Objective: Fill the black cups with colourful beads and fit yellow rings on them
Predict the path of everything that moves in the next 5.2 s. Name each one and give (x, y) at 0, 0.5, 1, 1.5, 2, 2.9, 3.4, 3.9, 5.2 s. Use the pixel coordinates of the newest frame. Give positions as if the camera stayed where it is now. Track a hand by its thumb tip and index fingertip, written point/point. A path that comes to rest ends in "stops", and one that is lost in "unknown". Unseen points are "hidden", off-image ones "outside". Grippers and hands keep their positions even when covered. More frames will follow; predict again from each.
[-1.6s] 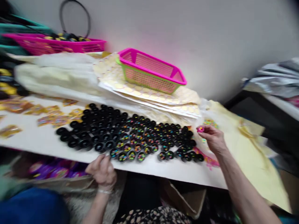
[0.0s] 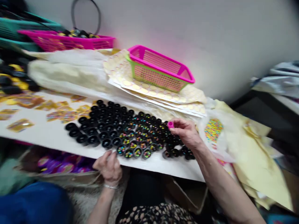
small pink scoop: (171, 125) (207, 131) (211, 132) (212, 131) (162, 135) (123, 137) (220, 140) (208, 128) (130, 116)
left hand: (116, 161)/(117, 153) (119, 158)/(118, 151) (118, 158)/(117, 151) (118, 157)/(118, 151) (116, 162)/(117, 153) (115, 163)/(113, 153) (116, 160)/(115, 151) (116, 157)/(114, 148) (114, 163)/(114, 153)
right hand: (172, 130)/(171, 125) (208, 134)/(209, 133) (209, 134)/(209, 132) (209, 133)/(209, 130) (164, 140)/(162, 134) (126, 138)/(124, 142) (218, 141)/(220, 139) (209, 132)/(211, 130) (136, 118)/(134, 121)

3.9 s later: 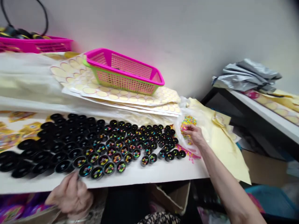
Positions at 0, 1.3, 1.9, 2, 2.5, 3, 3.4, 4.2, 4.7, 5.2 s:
small pink scoop: (184, 128) (99, 129) (153, 122) (183, 125) (186, 126) (142, 122) (103, 122) (173, 124) (184, 129) (166, 125)
left hand: (84, 182)/(81, 171) (79, 191)/(77, 179) (81, 188)/(78, 177) (82, 186)/(80, 175) (84, 184)/(84, 175) (81, 187)/(79, 176) (80, 191)/(76, 180) (83, 185)/(83, 175) (84, 183)/(82, 173) (81, 188)/(80, 177)
right hand: (185, 131)/(186, 129) (106, 130)/(104, 134) (152, 126)/(152, 121) (181, 126)/(182, 124) (183, 129)/(184, 127) (140, 125)/(142, 119) (107, 123)/(105, 126) (172, 126)/(172, 123) (182, 131)/(182, 130) (165, 129)/(166, 122)

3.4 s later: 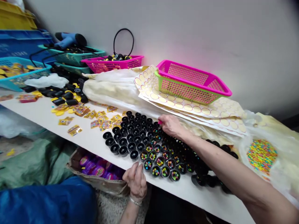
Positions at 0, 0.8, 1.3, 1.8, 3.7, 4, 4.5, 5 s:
small pink scoop: (160, 122) (241, 143) (251, 152) (236, 142) (259, 154) (248, 150) (155, 135) hidden
right hand: (163, 124)/(160, 126) (240, 146)/(238, 141) (248, 154)/(246, 152) (234, 147)/(234, 139) (257, 157)/(256, 154) (249, 154)/(249, 150) (155, 138)/(153, 138) (148, 141)/(149, 142)

